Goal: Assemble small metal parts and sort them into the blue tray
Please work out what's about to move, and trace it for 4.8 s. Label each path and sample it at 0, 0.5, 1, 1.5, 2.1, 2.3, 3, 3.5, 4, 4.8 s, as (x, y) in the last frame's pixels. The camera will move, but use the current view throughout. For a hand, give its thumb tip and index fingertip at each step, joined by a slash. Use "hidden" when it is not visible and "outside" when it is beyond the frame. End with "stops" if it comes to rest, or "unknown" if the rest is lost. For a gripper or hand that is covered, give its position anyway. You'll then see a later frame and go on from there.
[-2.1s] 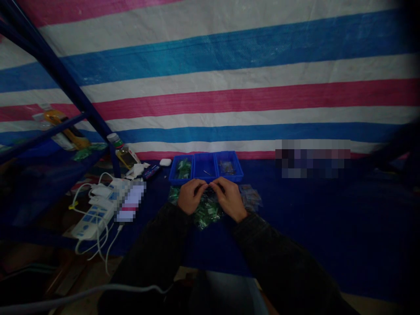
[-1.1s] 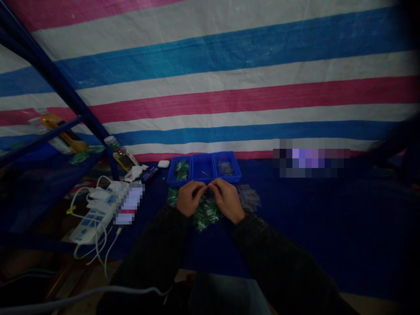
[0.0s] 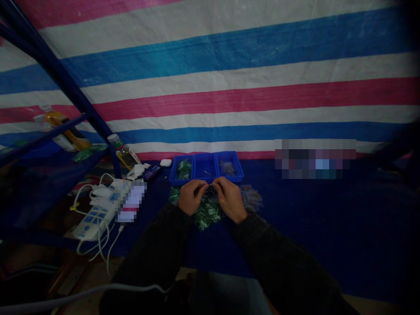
thin metal pin: (209, 184) (208, 183) (209, 184) (209, 185) (209, 184) (209, 184) (209, 184) (208, 185) (208, 183) (198, 175)
left hand: (208, 186)/(209, 188) (205, 185)/(206, 187) (206, 186)/(207, 189) (208, 187)/(209, 189) (207, 187)/(208, 187) (208, 187)/(208, 187) (208, 187)/(209, 189) (207, 186)/(205, 195) (204, 184)/(205, 191) (197, 176)/(198, 180)

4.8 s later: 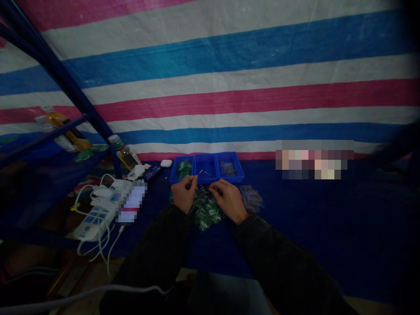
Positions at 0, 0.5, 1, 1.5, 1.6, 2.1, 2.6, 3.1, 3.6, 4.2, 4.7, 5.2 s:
left hand: (197, 177)/(198, 180) (203, 181)/(204, 178) (207, 186)/(210, 183) (209, 188)/(210, 187) stops

